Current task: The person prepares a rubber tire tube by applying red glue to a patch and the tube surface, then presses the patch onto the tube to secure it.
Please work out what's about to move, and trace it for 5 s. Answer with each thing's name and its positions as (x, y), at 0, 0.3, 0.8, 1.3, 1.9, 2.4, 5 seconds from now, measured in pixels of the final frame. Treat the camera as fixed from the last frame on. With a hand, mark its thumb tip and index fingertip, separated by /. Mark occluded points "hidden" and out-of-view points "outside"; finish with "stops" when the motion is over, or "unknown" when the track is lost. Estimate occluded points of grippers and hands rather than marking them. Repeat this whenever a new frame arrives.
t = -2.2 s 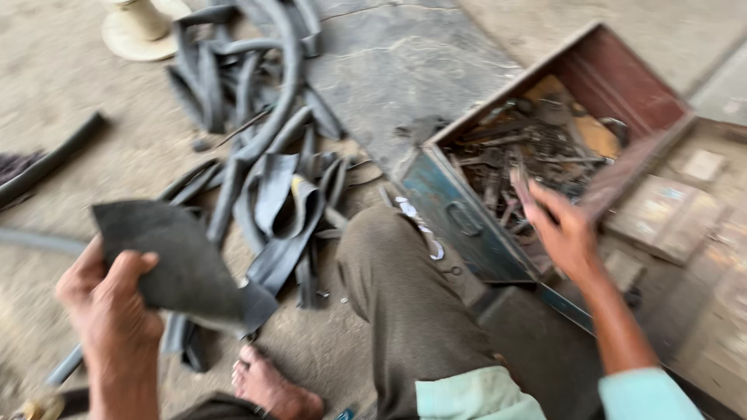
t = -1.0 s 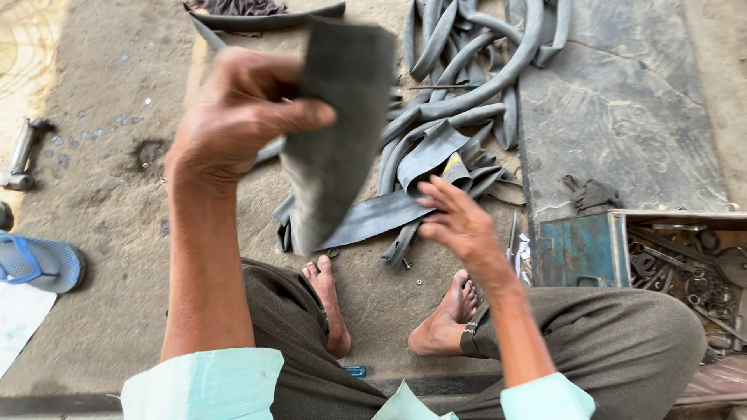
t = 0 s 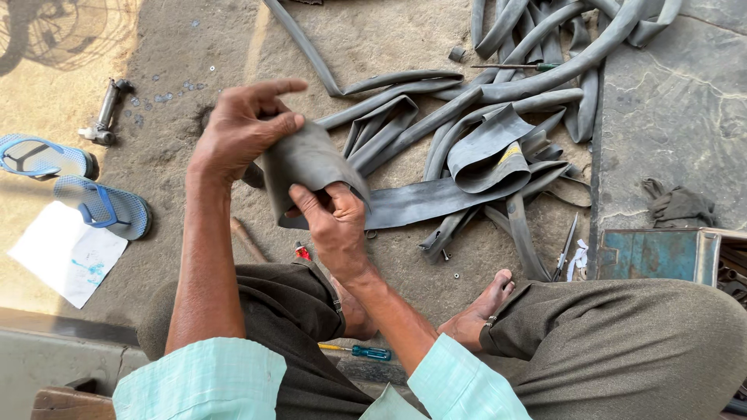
cut grey rubber patch: (309, 169) (290, 165) (344, 194) (320, 209) (293, 213) stops
red and yellow glue tube: (302, 251) (302, 251) (302, 251) (302, 251) (302, 251) (302, 251) (318, 233)
left hand: (301, 121)/(301, 87) (270, 120)/(268, 72) (336, 181)/(353, 154) (343, 198)/(348, 190) (346, 159)/(353, 154) (162, 185)/(157, 160) (297, 231)/(288, 155)
right hand: (295, 185)/(290, 176) (322, 183)/(308, 189) (362, 215)/(360, 219) (363, 225)/(359, 232) (366, 228)/(364, 227) (716, 116)/(718, 99) unknown

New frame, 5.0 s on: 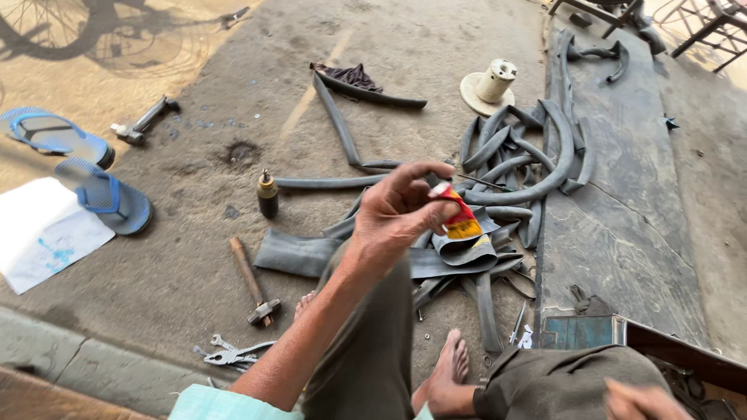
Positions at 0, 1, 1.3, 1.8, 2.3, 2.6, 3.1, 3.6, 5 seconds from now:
flat rubber strip with yellow print: (465, 252) (465, 252) (465, 252) (465, 252) (465, 252) (465, 252) (465, 252) (465, 252) (465, 221)
red and yellow glue tube: (455, 213) (447, 213) (434, 219) (439, 214) (444, 215) (431, 214) (439, 211) (444, 213) (411, 141)
small black glue cap: (431, 180) (441, 197) (427, 207) (432, 195) (438, 200) (422, 200) (434, 197) (443, 202) (396, 131)
left hand: (448, 208)/(446, 174) (441, 235)/(441, 221) (429, 235)/(428, 227) (433, 230)/(438, 227) (432, 228)/(436, 225) (420, 225)/(423, 221) (431, 218)/(436, 217) (437, 222)/(442, 217) (400, 159)/(399, 154)

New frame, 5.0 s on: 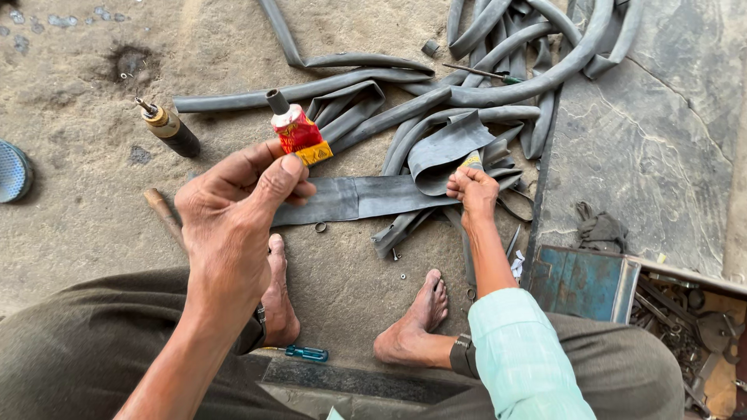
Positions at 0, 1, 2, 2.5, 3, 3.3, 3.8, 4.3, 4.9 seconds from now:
flat rubber strip with yellow print: (447, 157) (444, 166) (427, 184) (429, 181) (428, 177) (430, 176) (426, 180) stops
red and yellow glue tube: (300, 135) (319, 140) (318, 147) (325, 154) (322, 148) (311, 153) (296, 170) (91, 47) (244, 75)
small black glue cap: (277, 102) (300, 110) (300, 116) (308, 122) (303, 115) (291, 122) (275, 142) (255, 94) (229, 35)
narrow flattened grey inner tube: (465, 239) (465, 239) (465, 239) (465, 239) (465, 239) (465, 239) (465, 239) (465, 239) (471, 203)
left hand: (294, 164)/(296, 144) (309, 168)/(309, 148) (309, 176)/(311, 157) (316, 182)/(317, 163) (312, 172)/(314, 154) (303, 179)/(305, 159) (281, 198)/(284, 179) (142, 111)/(148, 100) (238, 91)/(235, 85)
right hand: (457, 174)/(457, 171) (436, 176)/(432, 177) (418, 214)/(417, 208) (468, 191)/(486, 190) (426, 199)/(427, 191) (377, 206)/(397, 191) (371, 203)/(382, 193) (484, 184)/(495, 185) (455, 215)/(472, 213)

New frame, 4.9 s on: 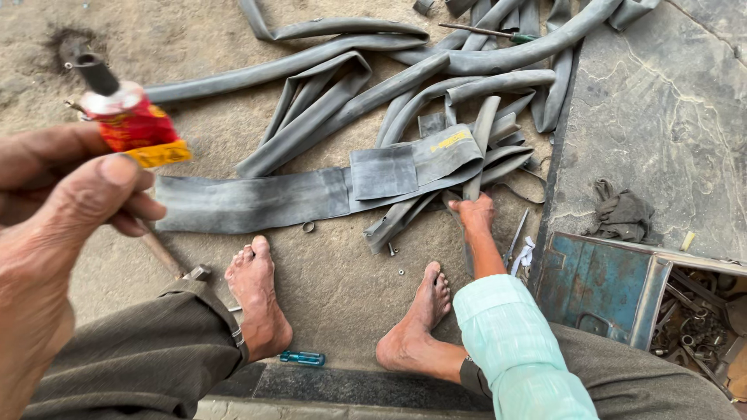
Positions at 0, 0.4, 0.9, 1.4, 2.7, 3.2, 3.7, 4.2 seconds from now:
flat rubber strip with yellow print: (414, 167) (414, 167) (414, 167) (414, 167) (409, 181) (404, 182) (411, 183) (415, 182)
red and yellow glue tube: (137, 126) (147, 119) (116, 107) (85, 103) (163, 147) (166, 159) (159, 184) (177, 200)
small black glue cap: (97, 73) (104, 60) (72, 50) hidden (129, 95) (143, 109) (142, 138) (164, 157)
narrow flattened grey inner tube: (474, 187) (563, 166) (629, 227) (603, 154) (590, 171) stops
left hand: (122, 160)/(133, 135) (142, 157)/(147, 142) (118, 143)/(130, 143) (88, 135)/(108, 128) (141, 187)/(153, 153) (139, 207)/(156, 167) (130, 230)/(151, 183) (155, 242)/(169, 195)
right hand: (457, 202)/(475, 198) (562, 183)/(571, 177) (524, 221)/(545, 219) (515, 176)/(547, 168) (389, 168)/(383, 166) (364, 185)/(358, 166) (384, 173)/(373, 169) (381, 172)/(372, 170)

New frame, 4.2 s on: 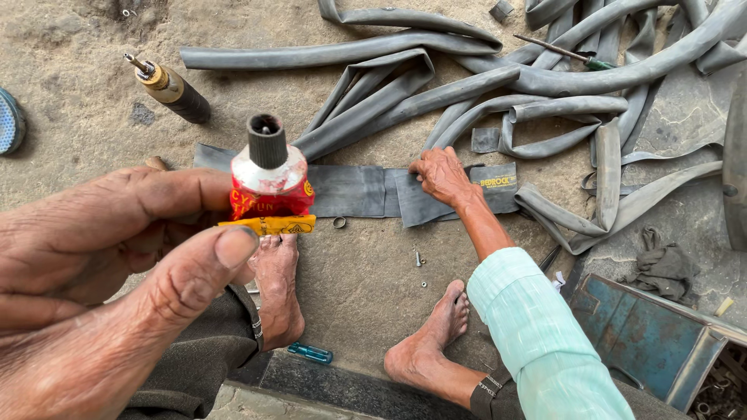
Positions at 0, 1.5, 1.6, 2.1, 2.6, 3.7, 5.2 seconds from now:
flat rubber strip with yellow print: (453, 194) (443, 247) stops
red and yellow glue tube: (272, 191) (458, 289) (486, 293) (527, 304) (518, 303) (519, 297) hidden
small black glue cap: (267, 140) (419, 295) (431, 325) (495, 281) hidden hidden hidden
left hand: (246, 238)/(259, 183) (403, 298)/(400, 238) (430, 321)/(443, 276) (493, 292)/(496, 266) (510, 239)/(459, 264) (508, 289)/(486, 266) (249, 252)/(271, 262)
right hand: (421, 178)/(412, 174) (459, 298)/(447, 263) (483, 305)/(471, 274) (536, 317)/(511, 285) (516, 316)/(502, 272) (508, 310)/(500, 266) (415, 191)/(422, 181)

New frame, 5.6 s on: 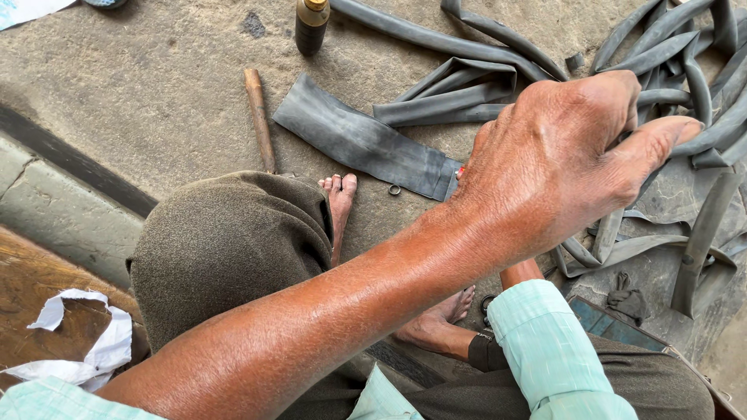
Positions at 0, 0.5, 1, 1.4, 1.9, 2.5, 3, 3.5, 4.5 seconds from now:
red and yellow glue tube: (460, 173) (500, 181) (588, 199) (640, 238) (647, 251) (658, 248) (633, 262) (635, 261) (692, 281)
left hand: (691, 131)/(598, 164) (648, 104)/(594, 127) (580, 141)/(555, 153) (660, 245)/(625, 230) (656, 262)/(646, 234) (655, 274)/(660, 233) (616, 264)/(608, 257) (633, 261)/(600, 264) (707, 315)/(685, 272)
right hand: (458, 177)/(465, 172) (458, 170)/(462, 163) (602, 204)/(597, 181) (657, 248)/(646, 235) (663, 260)/(655, 257) (669, 266)/(663, 261) (599, 283)/(666, 243) (614, 282)/(673, 249) (680, 301)/(689, 296)

